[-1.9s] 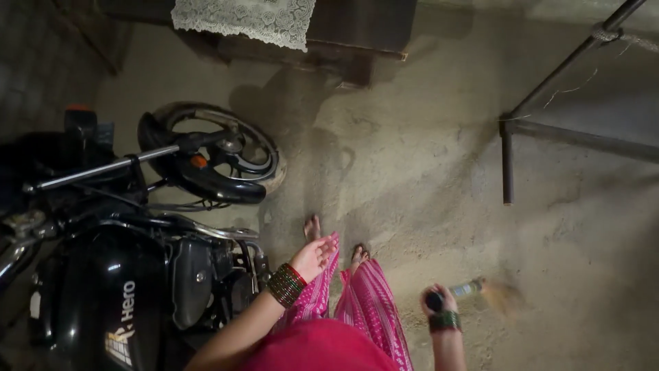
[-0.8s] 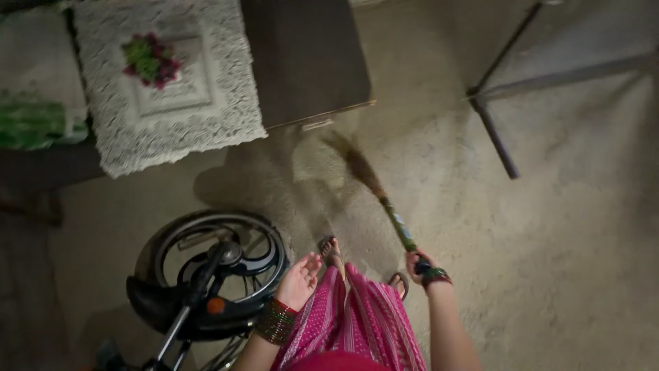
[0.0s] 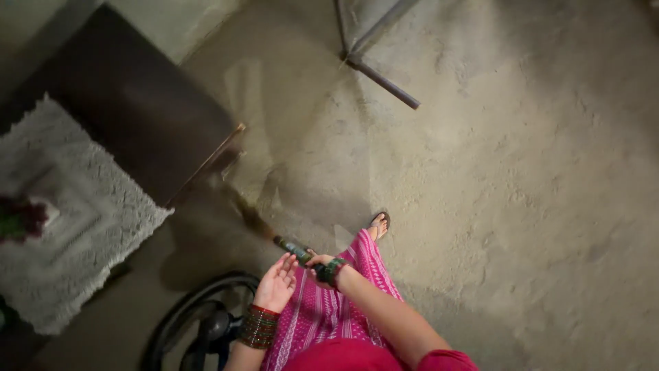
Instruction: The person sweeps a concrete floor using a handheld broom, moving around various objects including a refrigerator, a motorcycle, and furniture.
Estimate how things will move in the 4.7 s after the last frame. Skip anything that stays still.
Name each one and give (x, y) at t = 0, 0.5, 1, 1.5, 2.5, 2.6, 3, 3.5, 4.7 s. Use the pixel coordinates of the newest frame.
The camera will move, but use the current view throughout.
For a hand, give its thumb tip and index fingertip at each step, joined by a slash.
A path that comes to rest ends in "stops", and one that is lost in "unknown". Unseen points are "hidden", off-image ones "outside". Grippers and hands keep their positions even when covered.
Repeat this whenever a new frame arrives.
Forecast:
grass broom with green handle: (275, 238) (488, 208) (427, 158) (511, 138) (541, 78) (583, 92) (571, 48) (530, 22) outside
left hand: (280, 264)/(287, 254) (338, 215)/(344, 211) (388, 181)/(395, 180) (397, 131)/(402, 133) (446, 76)/(447, 81) (456, 72)/(457, 75) (488, 63)/(490, 67) (478, 32)/(478, 36) outside
right hand: (305, 263)/(309, 267) (499, 245)/(490, 246) (421, 212)/(425, 220) (514, 175)/(506, 177) (555, 115)/(547, 116) (579, 123)/(571, 123) (545, 106)/(546, 110) (553, 58)/(553, 61) outside/(598, 2)

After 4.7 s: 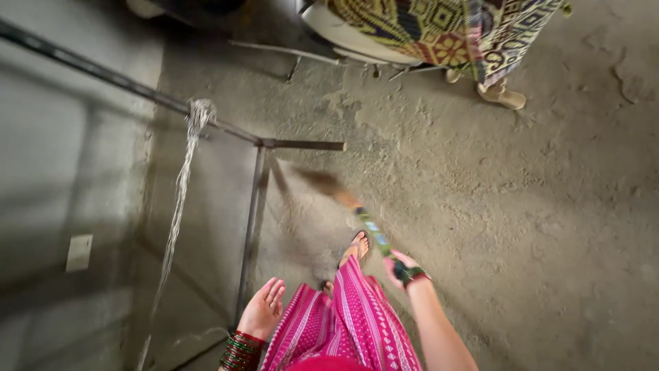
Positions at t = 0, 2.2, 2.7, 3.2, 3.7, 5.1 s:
grass broom with green handle: (359, 210) (431, 102) (467, 118) (534, 154) (471, 129) (506, 199)
left hand: (268, 288)/(276, 277) (342, 133)/(351, 135) (428, 107)/(434, 113) (425, 71)/(431, 79) (438, 80)/(443, 89) (521, 127)/(516, 141)
right hand: (390, 245)/(385, 254) (419, 135)/(420, 140) (440, 174)/(440, 182) (531, 186)/(524, 185) (449, 164)/(448, 172) (468, 177)/(463, 179)

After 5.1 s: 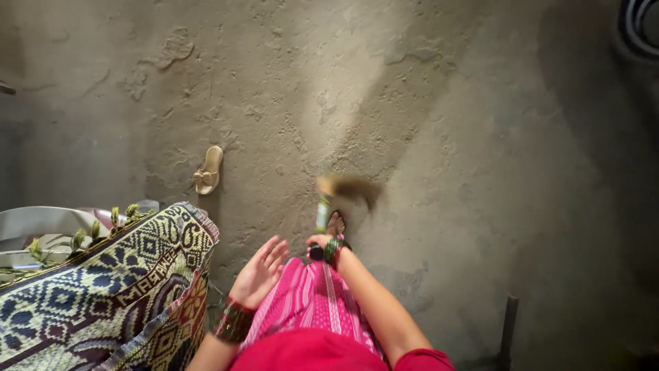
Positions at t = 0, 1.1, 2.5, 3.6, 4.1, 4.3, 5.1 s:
grass broom with green handle: (325, 196) (355, 132) (454, 90) (496, 14) (516, 57) outside (567, 21)
left hand: (266, 248)/(278, 238) (283, 130)/(294, 130) (389, 69)/(396, 75) outside/(410, 1) outside outside outside
right hand: (313, 238)/(316, 242) (329, 172)/(330, 178) (447, 173)/(447, 171) (488, 85)/(481, 89) (473, 58)/(466, 65) (432, 16)/(429, 27) (522, 28)/(524, 31)

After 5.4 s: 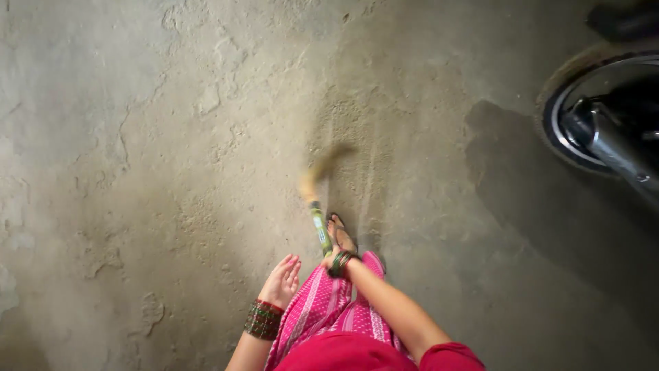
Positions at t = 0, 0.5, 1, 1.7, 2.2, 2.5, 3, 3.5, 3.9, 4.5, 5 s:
grass broom with green handle: (314, 203) (425, 165) (334, 143) (460, 118) (276, 80) (323, 21) (361, 19) outside outside outside outside
left hand: (289, 265)/(290, 256) (285, 220)/(288, 212) (269, 206)/(272, 200) (297, 145)/(299, 144) (273, 126)/(273, 121) (270, 93)/(270, 90) (252, 81)/(251, 82) (268, 17)/(269, 20) (256, 16)/(258, 22) outside outside
right hand: (332, 246)/(335, 249) (420, 228)/(415, 233) (329, 178)/(330, 183) (457, 158)/(459, 163) (317, 109)/(319, 113) (380, 70)/(378, 77) (340, 62)/(343, 66) outside outside/(394, 1) outside outside

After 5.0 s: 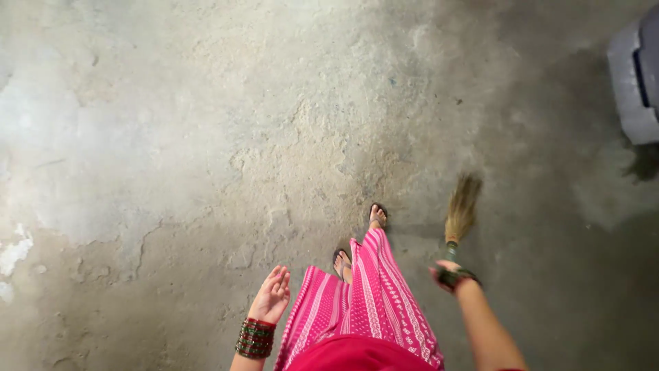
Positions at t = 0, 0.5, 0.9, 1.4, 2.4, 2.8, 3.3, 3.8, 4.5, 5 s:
grass broom with green handle: (453, 240) (331, 156) (484, 179) (325, 122) (348, 64) (329, 11) (393, 23) outside outside outside
left hand: (277, 278)/(278, 268) (321, 213)/(321, 205) (318, 204)/(317, 197) (288, 179)/(284, 170) (280, 97)/(277, 95) (304, 49)/(303, 49) (265, 38)/(263, 38) outside outside outside
right hand: (419, 255)/(417, 256) (403, 210)/(395, 210) (465, 210)/(463, 218) (333, 153)/(332, 151) (330, 85)/(331, 93) (393, 52)/(389, 57) (364, 52)/(365, 57) outside outside outside

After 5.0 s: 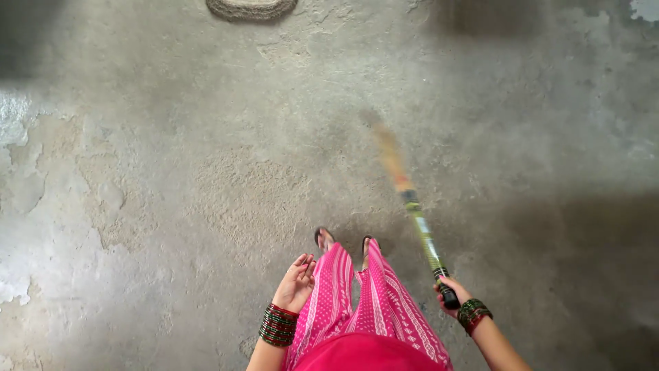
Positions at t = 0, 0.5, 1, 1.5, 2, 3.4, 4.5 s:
grass broom with green handle: (409, 196) (337, 182) (334, 123) (370, 114) (262, 89) (302, 6) (221, 27)
left hand: (302, 268)/(304, 257) (269, 249)/(270, 240) (259, 203)/(260, 196) (238, 213)/(238, 208) (256, 147)/(258, 144) (179, 100)/(182, 100) (190, 97)/(191, 96)
right hand: (438, 270)/(435, 271) (321, 213)/(324, 219) (380, 181)/(376, 188) (336, 147)/(339, 154) (338, 108)/(339, 115) (297, 33)/(301, 38) (218, 56)/(223, 55)

